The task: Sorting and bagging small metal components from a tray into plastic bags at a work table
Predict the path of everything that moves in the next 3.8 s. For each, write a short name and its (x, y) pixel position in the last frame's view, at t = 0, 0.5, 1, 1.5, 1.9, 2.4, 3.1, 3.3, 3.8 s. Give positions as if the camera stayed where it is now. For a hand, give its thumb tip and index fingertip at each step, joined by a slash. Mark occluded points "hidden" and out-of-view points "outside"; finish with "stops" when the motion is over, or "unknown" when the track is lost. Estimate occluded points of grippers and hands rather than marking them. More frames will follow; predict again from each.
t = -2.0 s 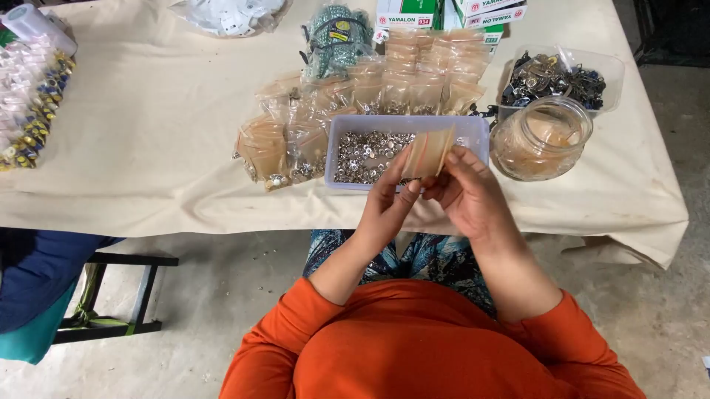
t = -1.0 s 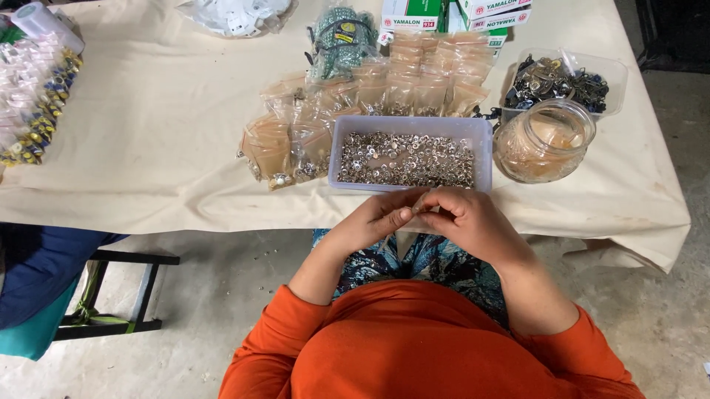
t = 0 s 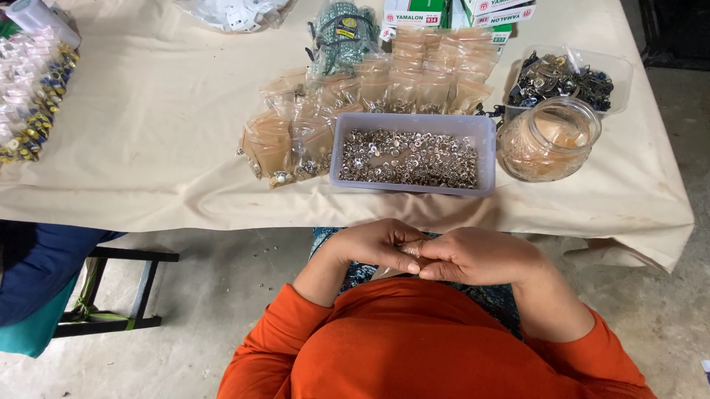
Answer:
small clear zip bag: (399, 260) (389, 231) (371, 200) (380, 148) (394, 152) (387, 144) stops
left hand: (421, 271)/(434, 261) (400, 243)/(415, 221) (376, 208)/(389, 172) (402, 165)/(385, 128) (413, 168)/(400, 133) (404, 157)/(390, 127) (402, 155)/(390, 129) (402, 156)/(390, 129) (406, 156)/(396, 126)
right hand: (422, 274)/(414, 273) (383, 156)/(374, 148) (369, 171)/(368, 160) (419, 134)/(414, 131) (408, 136)/(408, 140) (429, 159)/(427, 156) (421, 144)/(412, 136) (416, 167)/(413, 155) (403, 127)/(396, 123)

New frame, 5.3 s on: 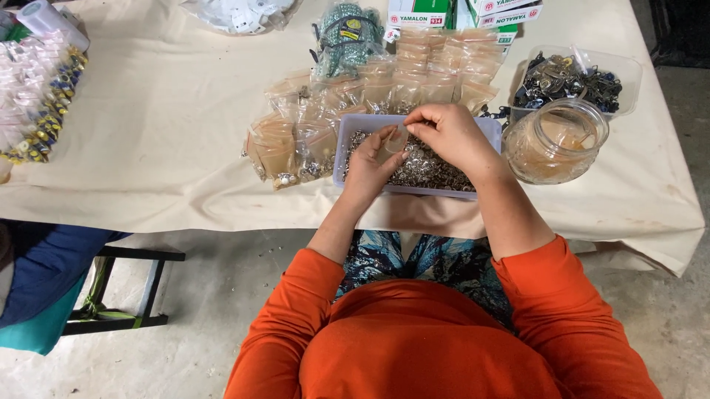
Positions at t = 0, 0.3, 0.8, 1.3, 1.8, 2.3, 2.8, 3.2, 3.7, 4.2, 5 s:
right hand: (410, 128)/(405, 124) (426, 180)/(429, 160) (417, 131)/(412, 128) (401, 130)/(395, 126) (418, 169)/(415, 153) (411, 130)/(409, 125) (401, 130)/(394, 124) (425, 172)/(422, 161) (422, 135)/(421, 133) (401, 124)/(396, 118) (414, 152)/(419, 148)

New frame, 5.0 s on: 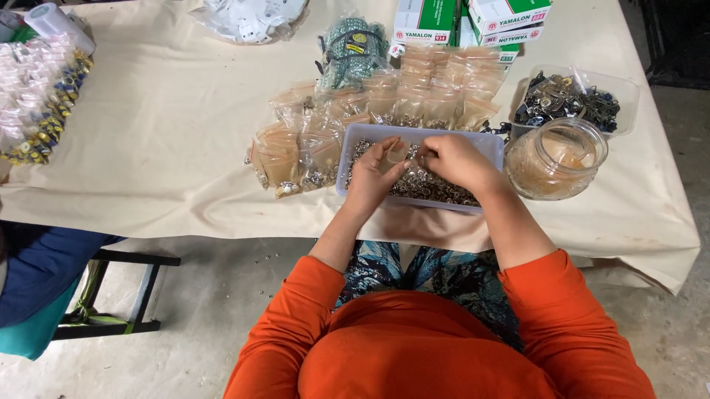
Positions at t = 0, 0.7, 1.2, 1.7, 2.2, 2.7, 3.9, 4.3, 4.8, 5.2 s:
right hand: (418, 164)/(422, 161) (411, 136)/(404, 129) (408, 137)/(402, 132) (429, 184)/(428, 182) (414, 142)/(408, 139) (424, 152)/(421, 149) (411, 145)/(409, 141) (403, 141)/(396, 140) (432, 196)/(434, 189) (433, 149)/(431, 147)

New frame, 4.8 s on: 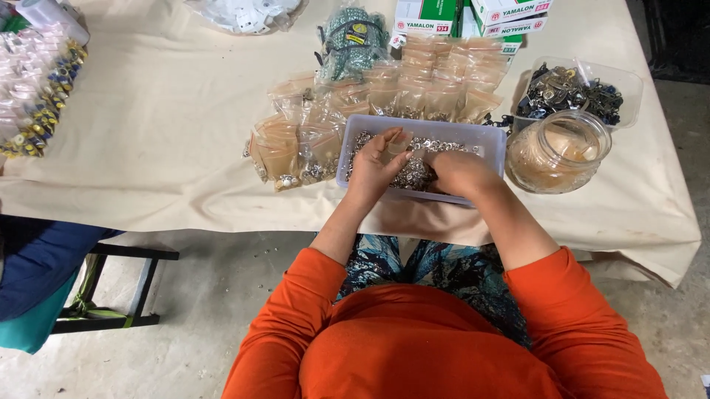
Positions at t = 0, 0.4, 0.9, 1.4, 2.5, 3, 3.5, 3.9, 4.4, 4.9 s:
right hand: (433, 189)/(435, 182) (435, 142)/(433, 139) (428, 139)/(425, 134) (412, 137)/(407, 132) (427, 187)/(425, 177) (430, 133)/(423, 129) (413, 130)/(406, 124) (407, 129)/(401, 120) (417, 185)/(410, 177) (419, 178)/(419, 178)

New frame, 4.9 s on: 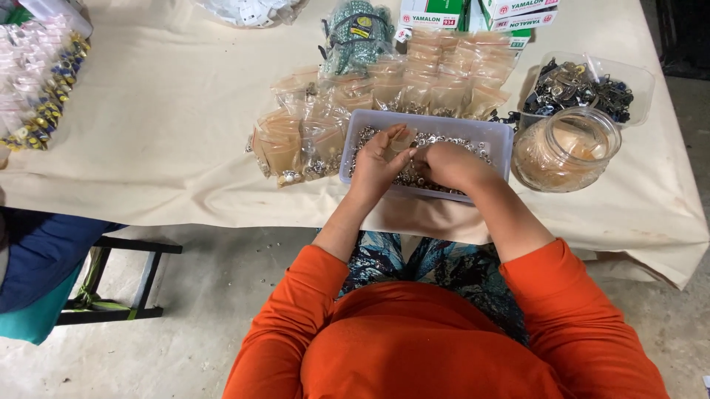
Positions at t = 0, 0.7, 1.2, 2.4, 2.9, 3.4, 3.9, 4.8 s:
small clear zip bag: (401, 142) (401, 142) (400, 143) (401, 141) (399, 144) (414, 141) (426, 191) (321, 147)
left hand: (416, 152)/(404, 126) (419, 153)/(409, 127) (418, 152)/(407, 126) (421, 154)/(411, 126) (418, 154)/(407, 128) (422, 167)/(408, 117) (434, 206)/(439, 196) (333, 157)/(334, 149)
right hand: (423, 175)/(423, 175) (414, 127)/(409, 124) (412, 130)/(406, 127) (419, 132)/(415, 125) (416, 135)/(410, 125) (426, 139)/(427, 140) (426, 178)/(434, 177) (460, 209)/(455, 194)

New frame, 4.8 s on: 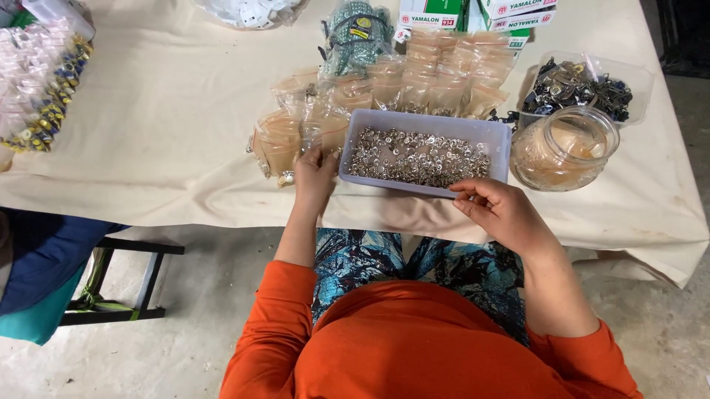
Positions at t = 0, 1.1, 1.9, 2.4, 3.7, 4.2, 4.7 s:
small clear zip bag: hidden hidden (459, 154) (443, 176) (426, 201) (424, 220) (406, 248)
left hand: (333, 155)/(333, 147) (332, 148)/(316, 124) (440, 189)/(437, 155) (415, 175)/(415, 172) (432, 193)/(438, 183) (429, 202)/(443, 206) (425, 255)/(447, 225)
right hand: (459, 205)/(453, 191) (582, 137)/(569, 149) (481, 151)/(479, 154) (512, 144)/(517, 133) (436, 194)/(433, 180) (433, 212)/(426, 203) (429, 248)/(439, 262)

